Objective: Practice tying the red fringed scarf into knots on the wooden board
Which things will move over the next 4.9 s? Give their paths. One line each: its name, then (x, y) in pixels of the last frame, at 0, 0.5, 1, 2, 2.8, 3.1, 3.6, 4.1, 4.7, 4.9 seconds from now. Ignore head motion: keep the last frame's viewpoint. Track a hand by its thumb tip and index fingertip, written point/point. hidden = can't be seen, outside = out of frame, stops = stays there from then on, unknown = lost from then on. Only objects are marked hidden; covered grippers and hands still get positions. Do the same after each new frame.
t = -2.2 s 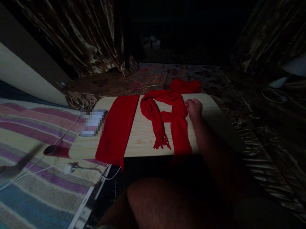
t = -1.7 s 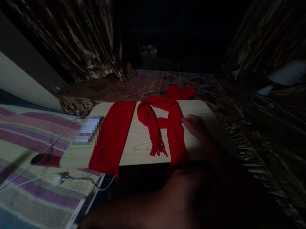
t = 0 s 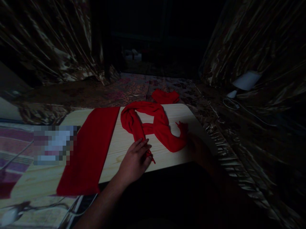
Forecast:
left hand: (150, 156)/(152, 147) (149, 156)/(152, 147) (149, 157)/(153, 147) (144, 150)/(138, 134) (144, 152)/(139, 137) (144, 152)/(139, 138) (144, 149)/(140, 135) (143, 148)/(139, 136) (139, 145)/(136, 137) (139, 146)/(137, 136)
right hand: (190, 143)/(186, 134) (186, 144)/(185, 137) (186, 144)/(184, 138) (184, 146)/(184, 138) (184, 145)/(184, 137) (184, 145)/(184, 138) (185, 147)/(183, 137) (184, 145)/(184, 140) (182, 146)/(178, 133) (173, 148)/(171, 137)

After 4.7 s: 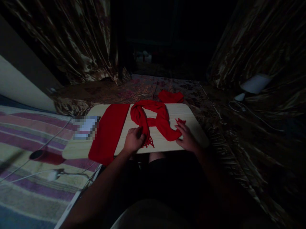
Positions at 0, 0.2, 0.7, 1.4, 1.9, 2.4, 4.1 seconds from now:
red fringed scarf: (160, 120) (160, 120) (160, 120) (160, 120) (155, 113) (150, 112) (150, 117)
left hand: (143, 134)/(142, 128) (143, 135)/(142, 127) (142, 135)/(144, 130) (147, 134)/(143, 125) (145, 136)/(145, 129) (144, 136)/(145, 129) (143, 137)/(140, 121)
right hand: (178, 138)/(175, 127) (171, 139)/(170, 131) (172, 137)/(170, 131) (172, 137)/(170, 131) (164, 113)/(162, 114) (154, 112)/(153, 111) (155, 122)/(155, 121)

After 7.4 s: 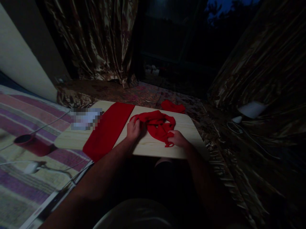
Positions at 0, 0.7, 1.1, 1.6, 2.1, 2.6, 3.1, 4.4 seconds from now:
red fringed scarf: (157, 123) (165, 124) (162, 121) (164, 122) (163, 125) (162, 124) (160, 124) (162, 120)
left hand: (139, 119)/(142, 116) (151, 127)/(153, 128) (146, 127)/(146, 116) (134, 119)/(136, 121) (127, 118)/(127, 117) (146, 124)/(141, 111) (155, 143)/(157, 135) (146, 124)/(142, 119)
right hand: (169, 140)/(167, 138) (174, 129)/(171, 116) (161, 136)/(160, 137) (163, 134)/(162, 126) (167, 131)/(173, 124) (163, 133)/(158, 126) (161, 134)/(161, 123) (182, 112)/(182, 112)

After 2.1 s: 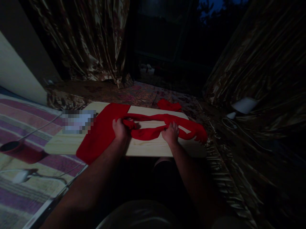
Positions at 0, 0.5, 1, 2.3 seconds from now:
left hand: (123, 118)/(123, 117) (143, 124)/(137, 111) (152, 142)/(154, 134) (143, 124)/(138, 118)
right hand: (164, 130)/(169, 123) (160, 132)/(155, 125) (158, 133)/(158, 122) (178, 110)/(178, 110)

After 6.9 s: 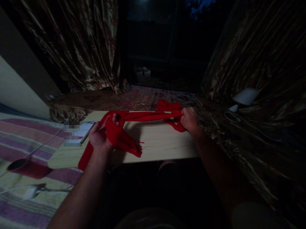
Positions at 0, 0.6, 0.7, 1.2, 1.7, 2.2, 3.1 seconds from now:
red fringed scarf: (151, 116) (153, 131) (152, 132) (149, 134) (152, 135) (148, 136) (145, 136)
left hand: (99, 122)/(106, 116) (82, 142)/(82, 136) (79, 144)/(78, 138) (73, 148)/(69, 144) unknown
right hand: (184, 116)/(181, 114) (184, 128)/(181, 128) (184, 128)/(181, 127) (184, 128)/(181, 127) (182, 129)/(180, 129) (165, 129)/(163, 129) (161, 129)/(159, 128)

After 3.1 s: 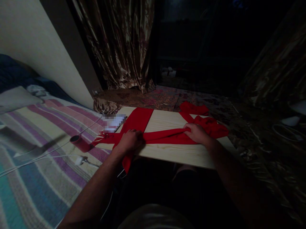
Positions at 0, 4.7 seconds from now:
left hand: (142, 140)/(141, 136) (136, 146)/(138, 145)
right hand: (185, 132)/(183, 130) (192, 142)/(189, 143)

